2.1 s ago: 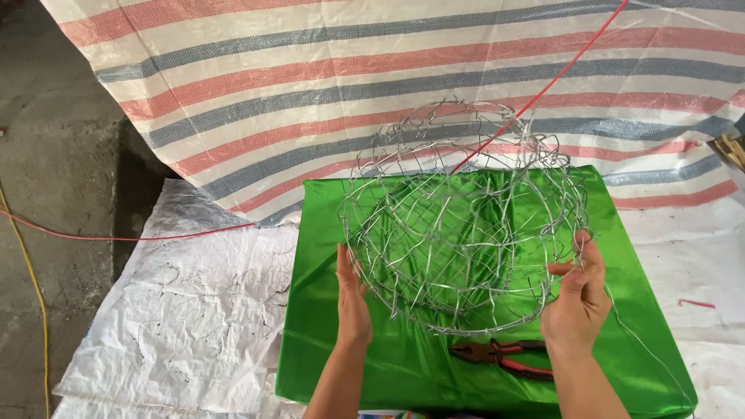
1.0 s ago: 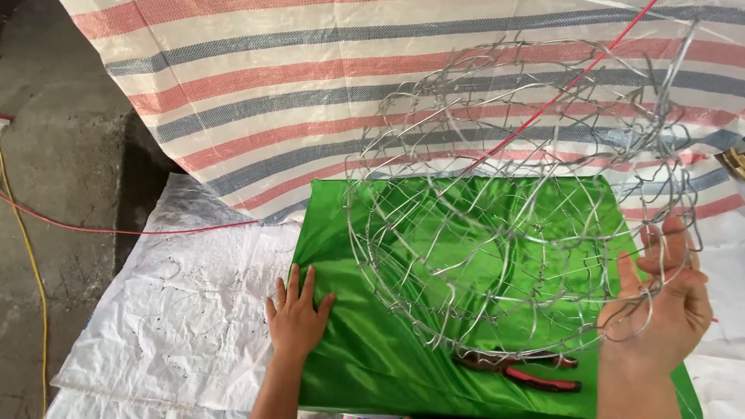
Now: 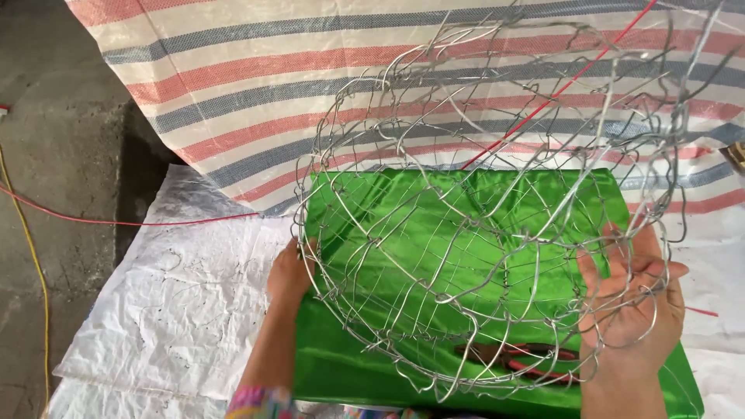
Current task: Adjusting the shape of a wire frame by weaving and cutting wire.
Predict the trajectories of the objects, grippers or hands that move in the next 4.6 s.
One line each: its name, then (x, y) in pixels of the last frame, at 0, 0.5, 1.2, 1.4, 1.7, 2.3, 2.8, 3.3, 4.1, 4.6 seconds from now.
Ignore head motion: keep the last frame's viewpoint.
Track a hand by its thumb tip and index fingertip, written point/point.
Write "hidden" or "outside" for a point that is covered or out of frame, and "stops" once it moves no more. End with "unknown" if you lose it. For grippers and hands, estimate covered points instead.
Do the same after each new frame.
round woven wire frame: (495, 207) (499, 206) (464, 206) (446, 203) (437, 215) (422, 224) (413, 218) (382, 204) (391, 215) (393, 218)
long kinked piece of wire: hidden hidden hidden hidden hidden hidden hidden hidden (631, 338) (599, 341)
left hand: (313, 245)/(297, 245) (283, 230)/(284, 236) (288, 319)/(282, 310) (283, 353)/(283, 355) (271, 348)/(271, 354) (368, 351)/(310, 293) (373, 338)/(317, 291) (322, 325)/(278, 291) (333, 334)/(289, 295) (328, 336)/(291, 295)
right hand: (647, 269)/(656, 271) (671, 261)/(657, 224) (639, 245)/(607, 259) (603, 240)/(600, 236) (590, 251)/(579, 229) (554, 264)/(550, 254) (536, 306)/(537, 284) (528, 328)/(528, 322) (710, 302)/(699, 303) (651, 288)/(643, 285)

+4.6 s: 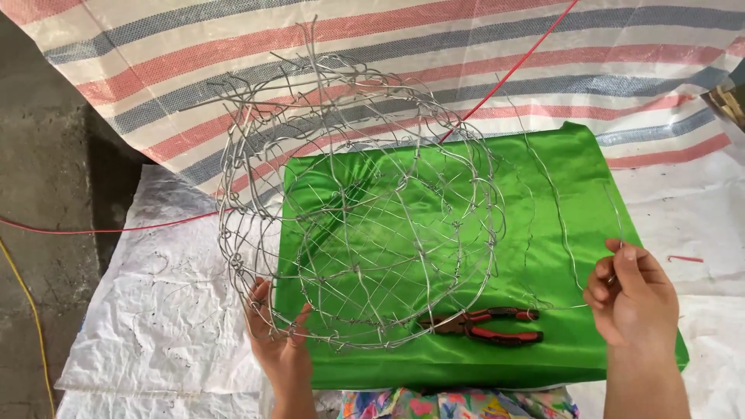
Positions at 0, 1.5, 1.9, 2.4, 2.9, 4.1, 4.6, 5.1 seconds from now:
round woven wire frame: (361, 201) (323, 197) (354, 200) (378, 221) (371, 225) (374, 195) (380, 198) (381, 195)
long kinked piece of wire: (576, 306) (589, 288) (611, 279) (614, 282) (610, 281) hidden hidden (618, 302)
left hand: (300, 324)/(265, 287) (259, 312)/(246, 288) (304, 316)/(263, 285) (311, 334)/(269, 284) (296, 330)/(260, 287) (282, 284)/(264, 253) (309, 289)/(270, 255) (408, 361)/(405, 351)
right hand: (626, 249)/(618, 247) (679, 224)/(668, 217) (743, 239)/(740, 225) outside (743, 291)/outside unknown

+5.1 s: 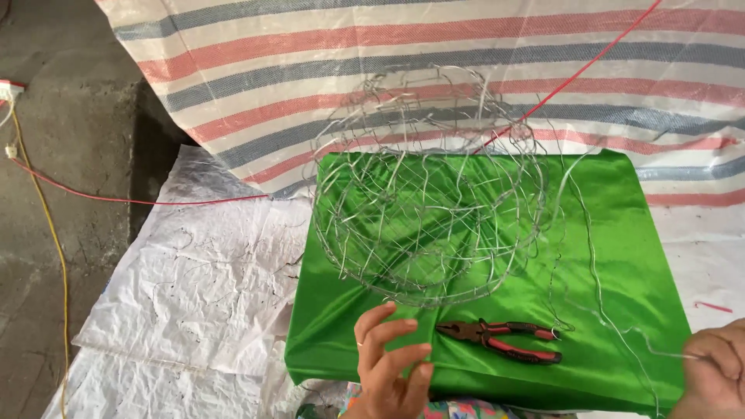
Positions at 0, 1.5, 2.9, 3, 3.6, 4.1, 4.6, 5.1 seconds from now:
long kinked piece of wire: (643, 338) (549, 400) (437, 397) (438, 398) (439, 371) (440, 372) (449, 380) (485, 368)
left hand: (431, 360)/(429, 350) (454, 336)/(482, 331) (314, 309)/(331, 347) (312, 308)/(331, 344) (300, 313)/(323, 350) (305, 317)/(332, 348) (336, 411)/(268, 393) (475, 374)/(482, 352)
right hand: outside (675, 317)/(664, 309) (618, 396)/(573, 309) (591, 372)/(571, 361) (582, 306)/(567, 287) (585, 286)/(570, 272) (542, 274)/(528, 268) (621, 324)/(596, 304)

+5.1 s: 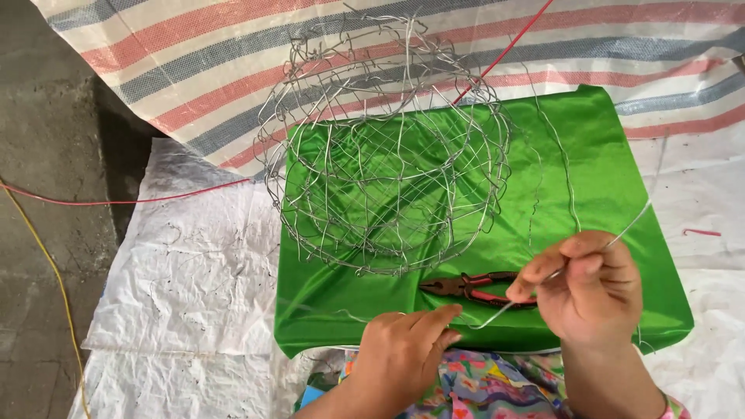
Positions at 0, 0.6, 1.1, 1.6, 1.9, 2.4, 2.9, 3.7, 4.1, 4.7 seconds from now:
long kinked piece of wire: (460, 325) (494, 336) (502, 332) (509, 334) (503, 324) (498, 329) (507, 327) (486, 320) (540, 359) (539, 334)
left hand: (453, 331)/(458, 309) (515, 348)/(499, 344) (525, 346)/(510, 340) (537, 356)/(514, 340) (517, 339)/(513, 343) (508, 343)/(512, 360) (500, 348)/(502, 367) (487, 340)/(487, 345) (509, 387)/(513, 339) (492, 353)/(494, 312)
right hand: (591, 266)/(566, 248) (578, 253)/(539, 276) (559, 239)/(529, 261) (546, 226)/(519, 249) (569, 242)/(543, 256) (575, 294)/(552, 300) (617, 237)/(586, 247) (547, 256)/(521, 266) (583, 267)/(577, 276) (685, 199)/(698, 200)

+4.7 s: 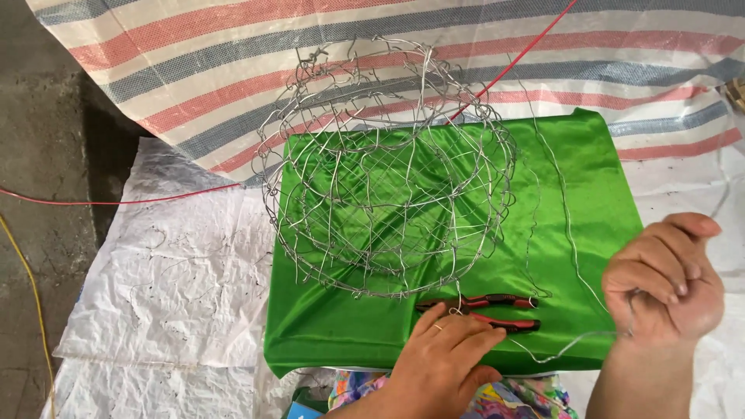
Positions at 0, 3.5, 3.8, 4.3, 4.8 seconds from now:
long kinked piece of wire: (547, 358) outside (624, 378) (601, 380) (595, 373)
left hand: (498, 376)/(501, 333) (526, 355)/(536, 348) (531, 337)/(533, 329) (514, 323)/(525, 330) (536, 336)/(522, 337)

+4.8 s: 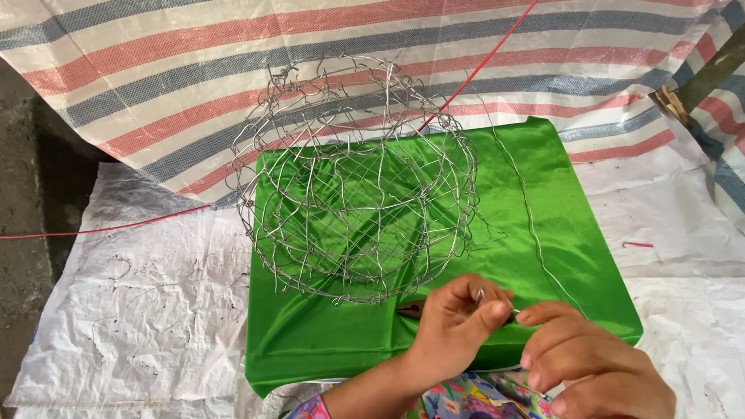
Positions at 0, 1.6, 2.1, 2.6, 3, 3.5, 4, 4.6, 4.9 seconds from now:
long kinked piece of wire: (553, 332) (722, 394) (686, 388) (591, 363) (581, 393) (636, 374) (650, 339) (645, 317) (662, 308)
left hand: (503, 311)/(492, 314) (698, 373)/(670, 354) (645, 406)/(672, 329) (589, 410)/(621, 362) (570, 384)/(580, 365) (536, 338)/(533, 318) (500, 321)/(505, 354) (484, 301)/(500, 330) (499, 313)/(513, 346)

